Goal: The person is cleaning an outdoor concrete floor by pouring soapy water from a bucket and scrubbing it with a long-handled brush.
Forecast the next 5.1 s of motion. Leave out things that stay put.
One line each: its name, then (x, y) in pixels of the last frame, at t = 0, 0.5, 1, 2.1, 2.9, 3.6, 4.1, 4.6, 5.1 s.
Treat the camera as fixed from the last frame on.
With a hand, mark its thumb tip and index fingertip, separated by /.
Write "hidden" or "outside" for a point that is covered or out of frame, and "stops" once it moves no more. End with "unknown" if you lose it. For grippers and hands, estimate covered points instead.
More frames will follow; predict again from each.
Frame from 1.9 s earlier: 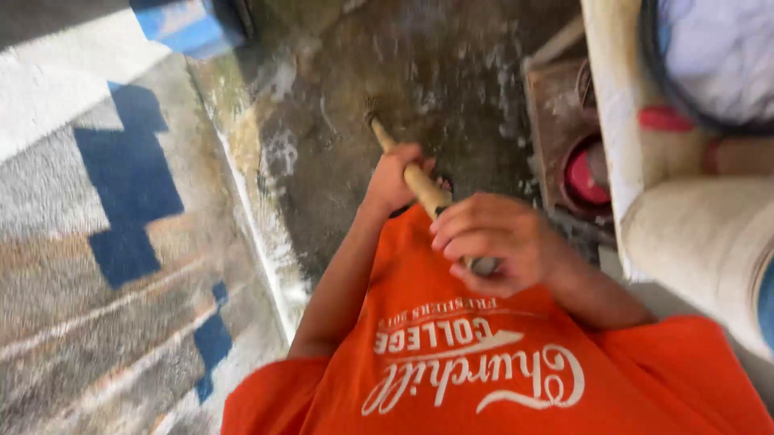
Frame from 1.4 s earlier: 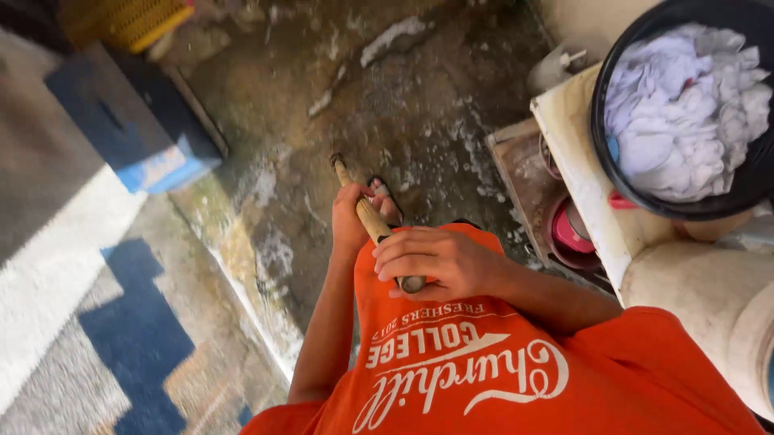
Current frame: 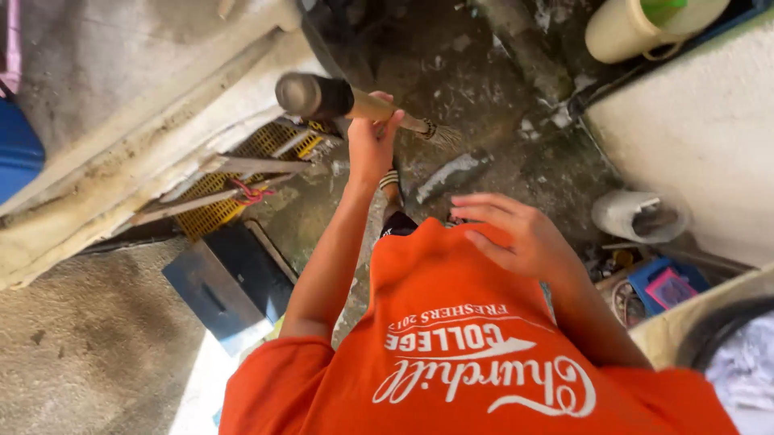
long-handled wooden stick broom: (370, 108) outside outside outside outside outside stops
left hand: (397, 109)/(387, 95) outside outside outside outside (417, 133)/(396, 140) (437, 161)/(418, 162) (430, 157)/(422, 156) (455, 127)/(451, 130)
right hand: (469, 232)/(452, 214) (414, 88)/(411, 77) (387, 73)/(390, 68) (429, 143)/(433, 136) (424, 150)/(430, 143) (440, 195)/(435, 201) (459, 207)/(447, 216) (484, 277)/(480, 278) (500, 242)/(498, 241)

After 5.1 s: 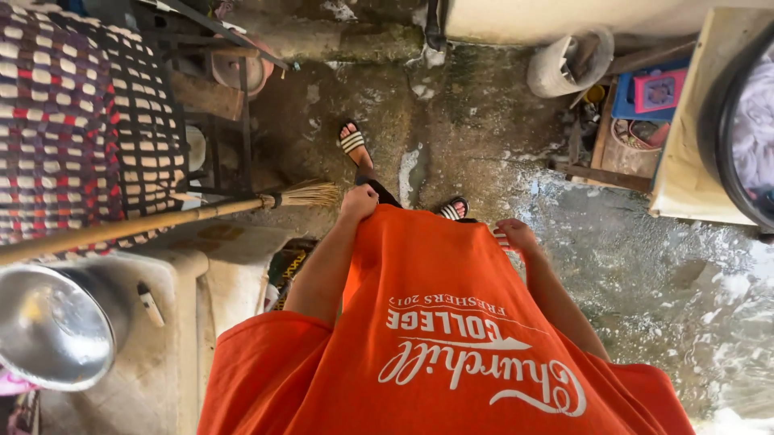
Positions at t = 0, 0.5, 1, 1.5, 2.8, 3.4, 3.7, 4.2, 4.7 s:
left hand: (377, 196)/(377, 197) (288, 109)/(290, 112) (287, 77)/(292, 82) (273, 31)/(277, 37) outside outside outside outside outside
right hand: (499, 224)/(498, 222) (410, 122)/(412, 120) (414, 103)/(417, 107) (379, 45)/(381, 50) (254, 50)/(267, 21) (248, 22)/(266, 2) outside outside/(234, 2) (242, 8)/(251, 2)

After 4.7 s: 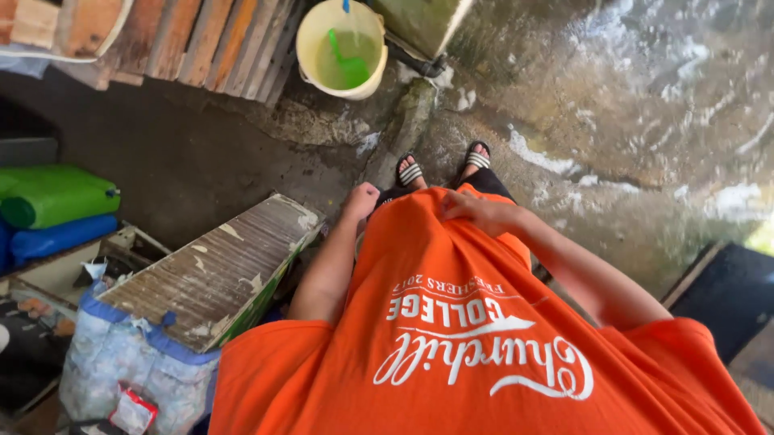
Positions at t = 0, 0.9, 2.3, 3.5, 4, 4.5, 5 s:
left hand: (379, 194)/(377, 194) (387, 201)/(389, 206) (420, 191)/(420, 191) (411, 179)/(413, 188) (400, 208)/(399, 214) (403, 194)/(395, 185) (396, 185)/(397, 194)
right hand: (450, 238)/(437, 227) (473, 196)/(464, 190) (521, 86)/(507, 93) (515, 165)/(510, 170) (474, 118)/(473, 124) (497, 158)/(483, 156) (507, 137)/(502, 139)

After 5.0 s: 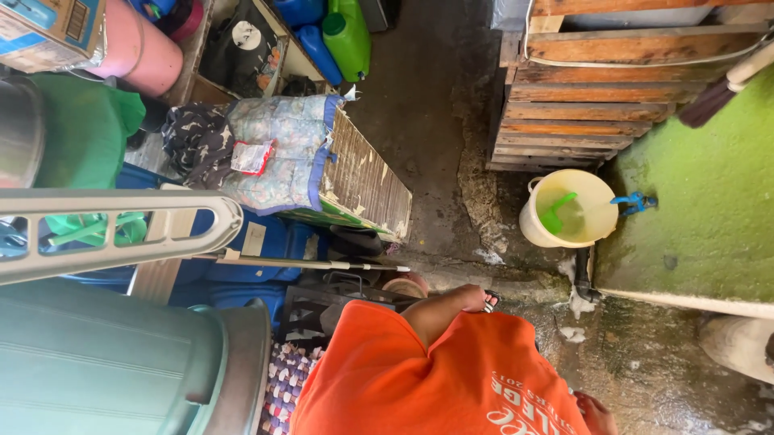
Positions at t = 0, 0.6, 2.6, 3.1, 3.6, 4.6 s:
left hand: (496, 303)/(484, 306) (469, 288)/(463, 288) (477, 292)/(471, 293) (465, 289)/(458, 289) (475, 285)/(470, 285) (474, 284)/(469, 284)
right hand: (583, 393)/(577, 389) (550, 368)/(549, 373) (546, 359)/(546, 355) unknown

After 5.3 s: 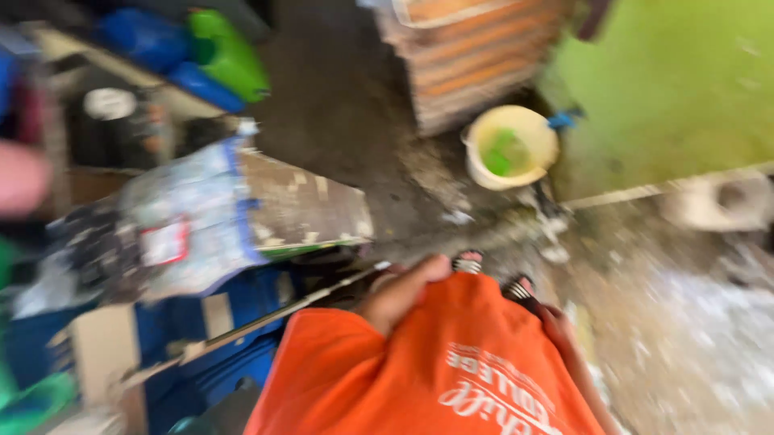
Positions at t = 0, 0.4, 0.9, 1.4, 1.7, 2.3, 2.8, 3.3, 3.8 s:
left hand: (450, 270)/(446, 271) (452, 269)/(450, 270) (454, 266)/(452, 269) (456, 265)/(454, 267) (454, 265)/(451, 268) (458, 264)/(458, 263) (540, 238)/(548, 237) (591, 234)/(603, 224) (546, 249)/(551, 242)
right hand: (534, 300)/(535, 300) (541, 308)/(538, 302) (540, 309)/(537, 303) (544, 309)/(540, 302) (543, 312)/(539, 305) (542, 311)/(539, 304) (591, 285)/(594, 266) (623, 280)/(630, 255) (559, 286)/(563, 269)

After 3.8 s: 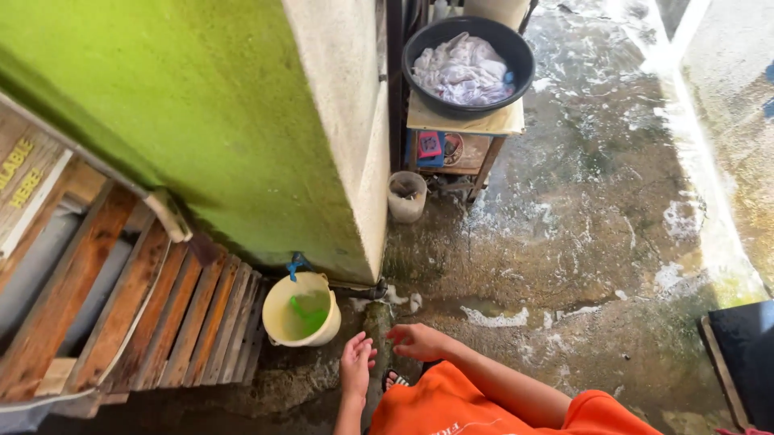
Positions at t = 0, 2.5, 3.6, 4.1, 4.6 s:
left hand: (365, 342)/(365, 333) outside/(76, 335) (331, 374)/(320, 373) (338, 392)/(338, 388) (339, 401)/(337, 397)

